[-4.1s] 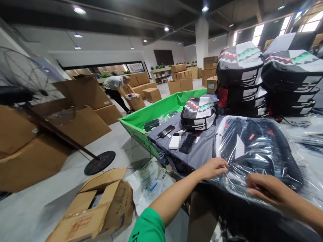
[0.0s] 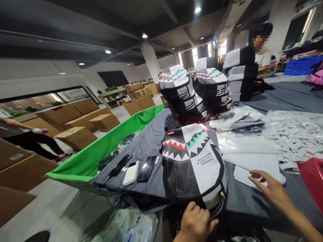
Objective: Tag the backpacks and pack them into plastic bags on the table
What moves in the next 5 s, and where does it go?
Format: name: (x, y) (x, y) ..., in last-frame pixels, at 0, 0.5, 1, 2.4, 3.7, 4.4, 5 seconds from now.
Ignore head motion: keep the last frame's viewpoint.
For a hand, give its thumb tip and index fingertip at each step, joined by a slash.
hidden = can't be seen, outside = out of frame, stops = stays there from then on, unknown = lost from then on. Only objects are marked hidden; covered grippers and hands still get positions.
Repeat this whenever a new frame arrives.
black and white shark-mouth backpack: (193, 168) (194, 166) (192, 165) (192, 165) (192, 165) (196, 155) (198, 159)
white translucent wrapping sheet: (248, 177) (252, 179) (250, 213) (212, 221) (207, 215) (197, 184) (201, 201)
left hand: (215, 215)/(209, 218) (222, 220)/(221, 207) (242, 229)/(246, 220) (209, 219)/(206, 211) (203, 222)/(197, 215) (190, 183)/(183, 182) (186, 190)/(186, 194)
right hand: (249, 180)/(249, 177) (254, 173)/(257, 176) (244, 234)/(236, 224) (229, 200)/(236, 201) unknown

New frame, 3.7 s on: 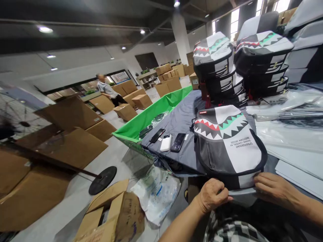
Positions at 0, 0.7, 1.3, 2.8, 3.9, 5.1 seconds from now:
black and white shark-mouth backpack: (228, 147) (236, 138) (236, 143) (231, 142) (229, 144) (231, 146)
white translucent wrapping sheet: (243, 196) (251, 159) (248, 176) (241, 184) (244, 187) (258, 184)
left hand: (234, 200)/(226, 192) (235, 161)/(225, 159) (224, 167)/(222, 171) (228, 183)/(226, 181) (229, 187)/(226, 185) (253, 192)/(248, 201)

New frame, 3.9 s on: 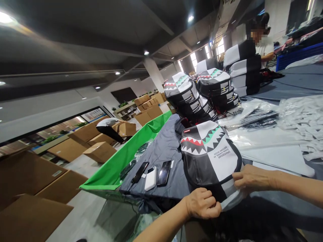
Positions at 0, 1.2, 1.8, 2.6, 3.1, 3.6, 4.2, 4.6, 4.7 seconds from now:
white translucent wrapping sheet: (232, 200) (243, 191) (227, 200) (248, 193) (251, 184) stops
left hand: (219, 206)/(217, 206) (240, 202)/(239, 215) (209, 198)/(214, 197) (250, 187)/(250, 204) (246, 194)/(246, 206) (251, 199)/(246, 207) (247, 195)/(244, 205) (249, 198)/(252, 205) (248, 198)/(253, 205)
right hand: (238, 185)/(242, 189) (245, 174)/(244, 182) (240, 191)/(233, 193) (251, 188)/(244, 186) outside outside (250, 199)/(248, 205) (242, 197)/(243, 195) (248, 197)/(248, 202)

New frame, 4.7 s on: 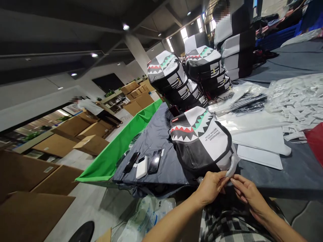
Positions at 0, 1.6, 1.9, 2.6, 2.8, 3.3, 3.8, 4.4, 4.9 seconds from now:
black and white shark-mouth backpack: (202, 145) (206, 145) (208, 133) (184, 156) (191, 154) (186, 149) (182, 145) stops
white translucent wrapping sheet: (232, 167) (227, 179) (218, 186) (192, 206) (182, 193) stops
white translucent wrapping sheet: hidden hidden hidden (254, 155) (254, 155) (254, 155) (256, 154) (246, 169) (237, 182)
left hand: (229, 179)/(233, 184) (209, 187)/(200, 174) (202, 171)/(186, 162) unknown
right hand: (229, 178)/(230, 181) (231, 162)/(235, 166) unknown

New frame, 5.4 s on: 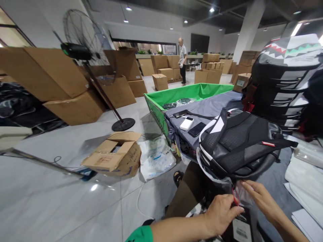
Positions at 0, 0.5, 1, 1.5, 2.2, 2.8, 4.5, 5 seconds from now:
white translucent wrapping sheet: (244, 195) (237, 191) (232, 192) (228, 188) (234, 188) (229, 190) (233, 207) (242, 220)
left hand: (243, 207)/(242, 208) (231, 191)/(224, 184) (229, 187)/(223, 181) (228, 186)/(225, 183) (229, 186)/(223, 182) (234, 184)/(230, 188) (232, 185)/(228, 191) (239, 188)/(233, 193)
right hand: (238, 182)/(239, 194) (235, 188)/(234, 187) (247, 186)/(244, 186) (232, 194)/(227, 187) (233, 187)/(236, 185) (230, 191)/(229, 187) unknown

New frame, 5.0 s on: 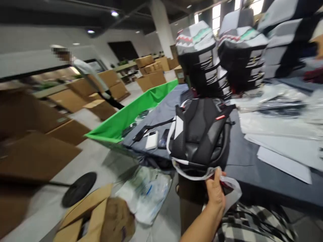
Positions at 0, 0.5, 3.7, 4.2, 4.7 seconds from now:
black and white shark-mouth backpack: (199, 136) (199, 136) (208, 127) (210, 132) (216, 134)
left hand: (217, 168)/(217, 172) (218, 168)/(215, 170) (169, 117)/(168, 119) (168, 103)/(171, 111) (202, 110)/(199, 111)

